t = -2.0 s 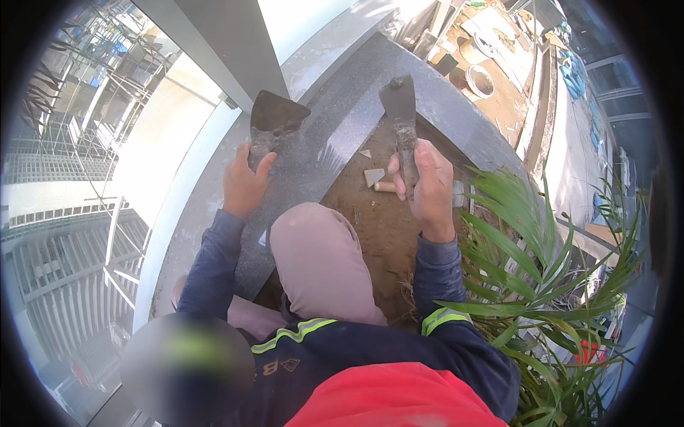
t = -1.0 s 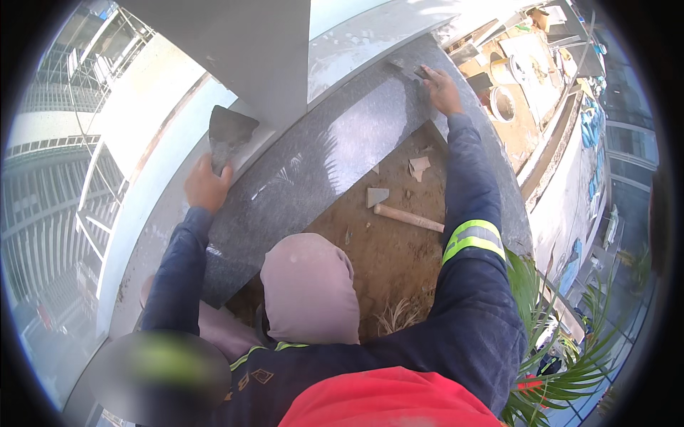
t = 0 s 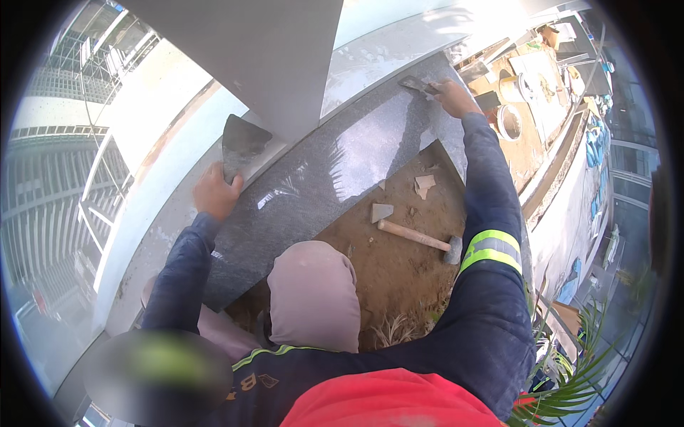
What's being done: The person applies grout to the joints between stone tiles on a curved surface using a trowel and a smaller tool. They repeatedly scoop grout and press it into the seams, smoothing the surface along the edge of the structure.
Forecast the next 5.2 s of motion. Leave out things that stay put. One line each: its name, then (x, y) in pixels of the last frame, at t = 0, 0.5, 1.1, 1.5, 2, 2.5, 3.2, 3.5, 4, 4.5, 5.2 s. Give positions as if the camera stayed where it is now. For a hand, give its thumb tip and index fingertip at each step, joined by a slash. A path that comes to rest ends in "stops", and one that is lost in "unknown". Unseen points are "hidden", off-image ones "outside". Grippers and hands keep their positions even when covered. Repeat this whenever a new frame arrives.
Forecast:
wide-bladed metal trowel: (240, 149) (241, 150) (243, 149) (242, 147) (250, 144) (246, 145) (241, 147) (248, 143) (235, 157) (385, 258) (340, 252)
narrow putty knife: (423, 88) (421, 84) (420, 86) (440, 73) (389, 86) (417, 111) (410, 101) (426, 96) (417, 210) (417, 255) (351, 334)
right hand: (437, 97)/(430, 83) (433, 95)/(428, 79) (434, 95)/(430, 83) (435, 79)/(439, 76) (385, 86)/(392, 87) (423, 116)/(413, 111) (412, 113)/(418, 106) (433, 107)/(431, 91) (420, 231)/(419, 201) (400, 298)/(422, 226) (380, 350)/(323, 334)

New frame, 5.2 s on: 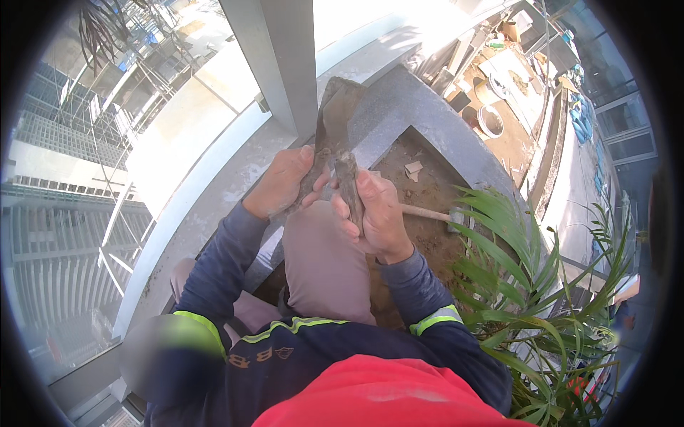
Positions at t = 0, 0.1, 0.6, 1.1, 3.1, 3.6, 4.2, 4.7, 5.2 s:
wide-bladed metal trowel: (330, 126) (334, 119) (317, 111) (324, 127) (354, 105) (346, 110) (287, 157) (280, 162) (281, 165)
narrow putty knife: (344, 165) (341, 191) (344, 153) (366, 126) (362, 161) (388, 144) (393, 135) (386, 100) (386, 98)
left hand: (309, 141)/(340, 153) (304, 140)/(333, 149) (301, 130)/(331, 135) (305, 144)/(334, 139) (343, 139)/(330, 130) (339, 145)/(320, 119) (281, 169)/(269, 160) (281, 176)/(260, 163) (279, 178)/(260, 163)
right hand: (365, 169)/(329, 183) (369, 199)/(332, 214) (354, 181)/(363, 139) (370, 150)/(379, 118) (372, 177)/(378, 160) (397, 160)/(379, 175) (401, 148)/(399, 131) (396, 106)/(389, 94) (397, 102)/(387, 92)

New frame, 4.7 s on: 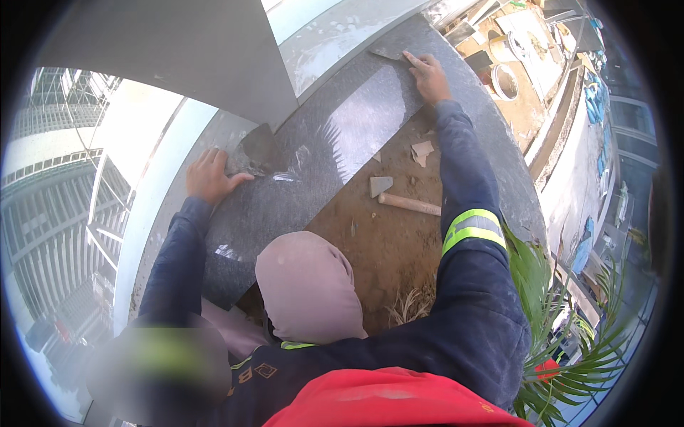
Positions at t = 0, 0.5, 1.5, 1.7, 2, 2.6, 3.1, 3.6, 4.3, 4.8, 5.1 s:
wide-bladed metal trowel: (248, 156) (250, 160) (258, 159) (258, 156) (262, 155) (267, 151) (266, 152) (264, 150) (250, 159) (172, 318) (148, 353)
narrow putty knife: (399, 60) (397, 55) (402, 53) (408, 50) (425, 36) (371, 62) (403, 47) (387, 83) (367, 155) (138, 312) (136, 346)
left hand: (251, 176)/(222, 160) (249, 179)/(221, 161) (247, 175)/(229, 158) (248, 174)/(231, 155) (250, 174)/(232, 156) (254, 169)/(237, 153) (251, 171)/(234, 153) (250, 168)/(233, 151) (243, 184)/(220, 165) (194, 347)/(186, 317) (174, 374)/(160, 349)
right hand: (412, 69)/(403, 53) (412, 62)/(400, 48) (415, 59)/(404, 44) (425, 57)/(416, 44) (424, 43)/(428, 41) (365, 72)/(372, 70) (404, 53)/(408, 47) (393, 92)/(394, 82) (375, 176)/(376, 149) (177, 359)/(148, 283) (154, 368)/(139, 334)

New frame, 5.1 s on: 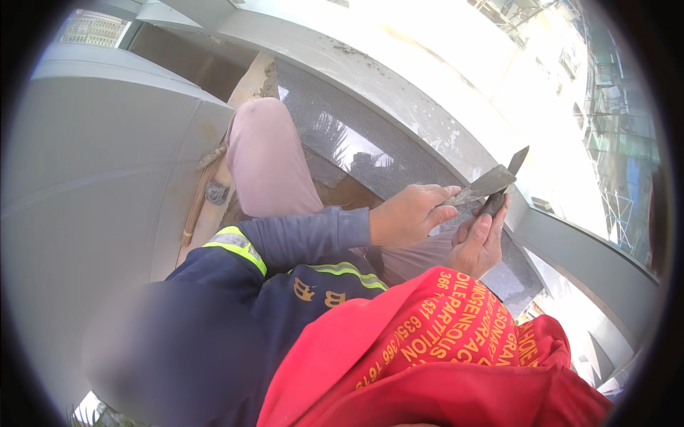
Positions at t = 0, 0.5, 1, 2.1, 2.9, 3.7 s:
wide-bladed metal trowel: (476, 190) (492, 167) hidden (108, 417) outside (222, 416)
narrow putty knife: (499, 194) (522, 196) hidden hidden (67, 375) (146, 350)
left hand: (451, 215)/(456, 187) (456, 257)/(443, 198) unknown
right hand: (486, 215)/(498, 195) (521, 262)/(527, 206) unknown

